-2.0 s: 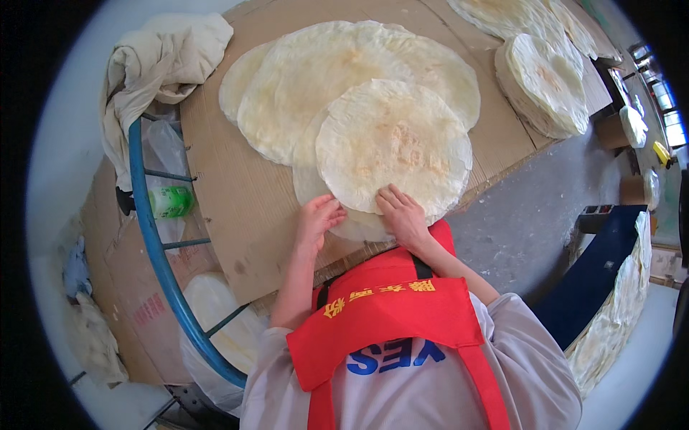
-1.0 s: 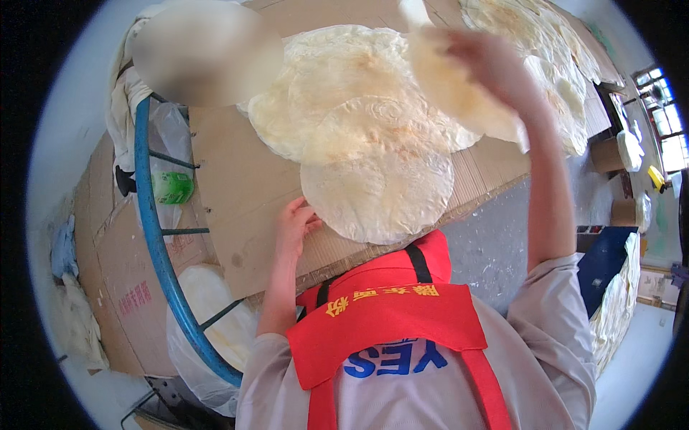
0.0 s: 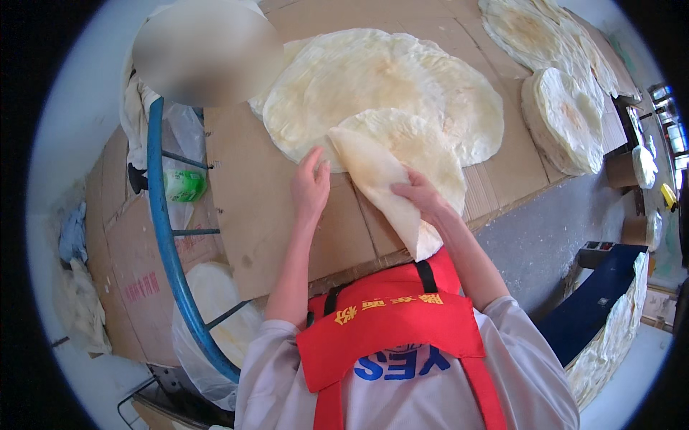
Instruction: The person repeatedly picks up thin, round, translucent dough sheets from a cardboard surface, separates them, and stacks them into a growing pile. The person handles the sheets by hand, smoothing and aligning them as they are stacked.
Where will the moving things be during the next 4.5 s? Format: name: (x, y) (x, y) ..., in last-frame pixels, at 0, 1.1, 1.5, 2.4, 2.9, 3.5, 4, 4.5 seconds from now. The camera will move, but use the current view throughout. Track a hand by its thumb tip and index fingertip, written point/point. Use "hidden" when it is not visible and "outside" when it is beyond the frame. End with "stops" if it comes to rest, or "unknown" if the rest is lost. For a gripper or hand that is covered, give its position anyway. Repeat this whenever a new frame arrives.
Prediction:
round dough sheet bunch with orange spot: (401, 177) (374, 105) (378, 103) (437, 85) (456, 12) (444, 107) (444, 89) (469, 25)
left hand: (327, 163)/(319, 149) (324, 145)/(329, 145) (329, 137)/(333, 137) (381, 172)/(384, 168) (415, 167)/(414, 167) (429, 159)/(429, 154) (420, 159)/(417, 153) (410, 168)/(404, 166)
right hand: (392, 187)/(386, 167) (361, 158)/(347, 137) (363, 132)/(359, 117) (437, 128)/(420, 116) (487, 29)/(459, 17) (444, 156)/(430, 139) (456, 73)/(447, 64) (472, 52)/(449, 47)

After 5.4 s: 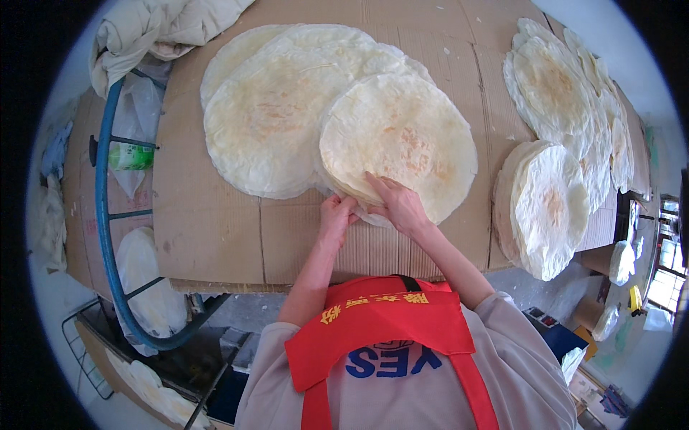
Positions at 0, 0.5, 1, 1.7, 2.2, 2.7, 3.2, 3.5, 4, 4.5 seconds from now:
round dough sheet bunch with orange spot: (398, 145) (399, 146) (433, 108) (412, 134) (397, 141) (426, 108) (461, 82) (391, 148) (393, 141) (496, 61)
left hand: (354, 197)/(357, 192) (362, 196)/(360, 185) (352, 199)/(351, 191) (355, 207)/(357, 196) (351, 184)/(354, 182) (340, 186)/(346, 187) (347, 194)/(352, 193) (355, 192)/(362, 186) (315, 165)/(307, 140) (325, 166)/(318, 144)
right hand: (378, 203)/(370, 174) (375, 202)/(370, 177) (448, 91)/(444, 82) (391, 191)/(384, 174) (365, 197)/(361, 166) (452, 90)/(456, 80) (440, 114)/(412, 84) (368, 206)/(357, 176) (391, 168)/(390, 147) (537, 21)/(532, 7)

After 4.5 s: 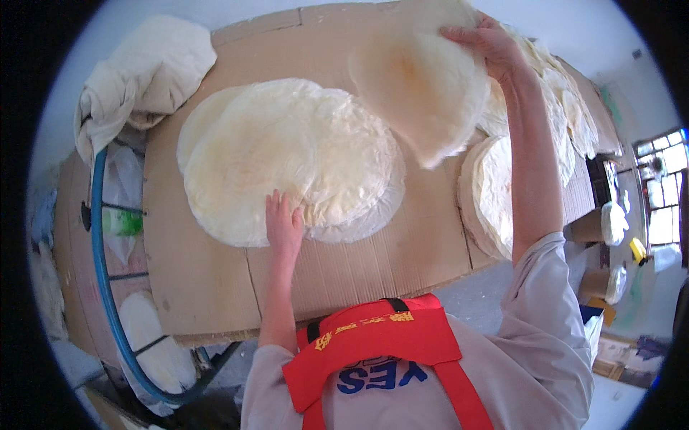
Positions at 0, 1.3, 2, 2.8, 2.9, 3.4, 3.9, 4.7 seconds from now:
round dough sheet bunch with orange spot: (420, 81) (365, 234) (360, 244) (366, 237) (367, 237) (535, 184) (509, 199) (519, 199)
left hand: (298, 211)/(288, 193) (297, 236)/(294, 220) (293, 242)/(290, 216) (298, 244)/(295, 222) (301, 260)/(292, 236) (488, 144)/(487, 113) (466, 173)/(464, 155) (488, 223)/(496, 199)
right hand: (446, 32)/(441, 20) (430, 222)/(421, 212) (422, 236)/(417, 220) (424, 238)/(417, 223) (422, 231)/(412, 217) (581, 192)/(576, 183) (541, 217)/(538, 214) (504, 185)/(509, 169)

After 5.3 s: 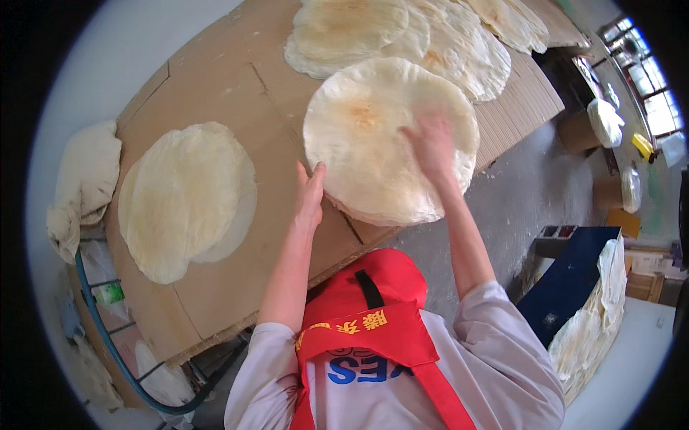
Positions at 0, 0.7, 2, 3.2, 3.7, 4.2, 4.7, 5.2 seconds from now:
pale round dough sheet bunch: (169, 215) (178, 213) (167, 207) (229, 215) (229, 244) (229, 238) (235, 235) (248, 93)
left hand: (319, 163)/(304, 155) (173, 273)/(178, 269) (167, 258)/(179, 245) (198, 264)/(205, 255) (217, 286)/(212, 274) (215, 300)/(216, 283) (218, 281)/(222, 276) (220, 282)/(223, 274)
right hand: (409, 132)/(430, 104) (269, 170)/(270, 152) (127, 208)/(114, 213) (206, 259)/(210, 257) (187, 45)/(199, 42) (230, 291)/(217, 279) (218, 290)/(216, 278) (177, 72)/(186, 64)

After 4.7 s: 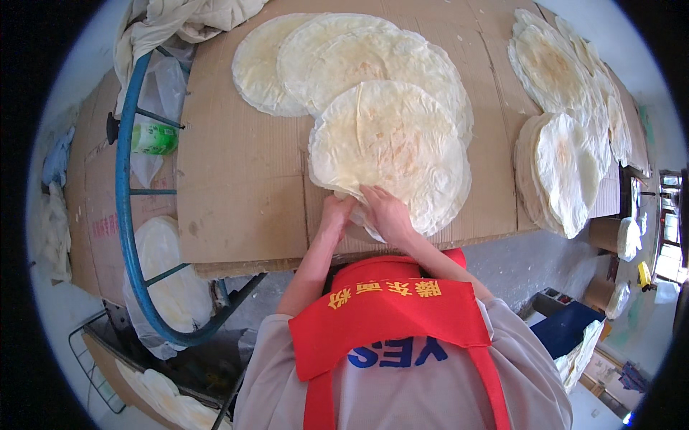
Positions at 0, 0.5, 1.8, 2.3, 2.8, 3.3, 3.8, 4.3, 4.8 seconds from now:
pale round dough sheet bunch: (390, 158) (496, 63) (466, 33) (397, 160) (398, 154) (548, 75) (399, 158) (399, 162) (367, 113)
left hand: (356, 195)/(357, 191) (353, 196)/(353, 190) (361, 209)/(361, 197) (368, 206)/(365, 198) (356, 202)/(354, 199) (349, 197)/(348, 188) (348, 196)/(353, 189) (344, 182)/(347, 175) (319, 78)/(300, 80)
right hand: (367, 205)/(369, 191) (543, 33)/(537, 28) (474, 72)/(464, 54) (394, 217)/(388, 196) (427, 154)/(431, 146) (553, 37)/(547, 30) (389, 216)/(375, 190) (372, 217)/(362, 188) (437, 108)/(434, 85)

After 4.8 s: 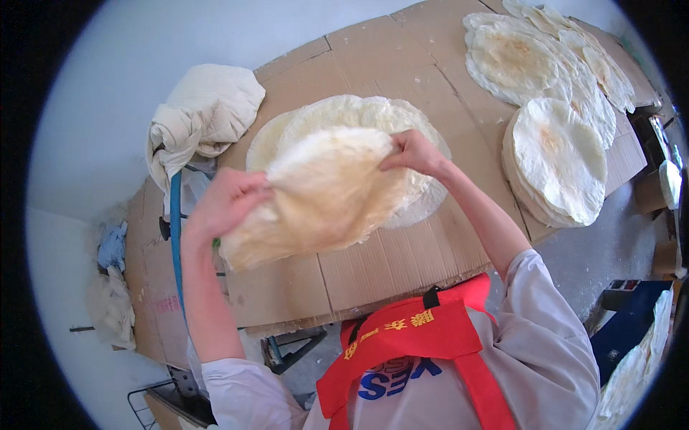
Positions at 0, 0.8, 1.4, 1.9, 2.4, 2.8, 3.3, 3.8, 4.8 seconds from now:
pale round dough sheet bunch: (318, 196) (409, 189) (386, 219) (397, 220) (397, 219) (521, 108) (555, 162) stops
left hand: (267, 190)/(259, 194) (377, 226)/(373, 220) (340, 241)/(333, 232) (343, 247)/(337, 236) (345, 246)/(341, 237) (446, 88)/(441, 72) (503, 137)/(502, 126) (532, 178)/(537, 153) (297, 212)/(306, 211)
right hand: (386, 165)/(381, 145) (418, 265)/(411, 248) (441, 205)/(440, 196) (443, 197)/(442, 193) (449, 205)/(448, 203) (581, 118)/(579, 117) (591, 190)/(588, 189) (549, 173)/(558, 155) (427, 199)/(426, 189)

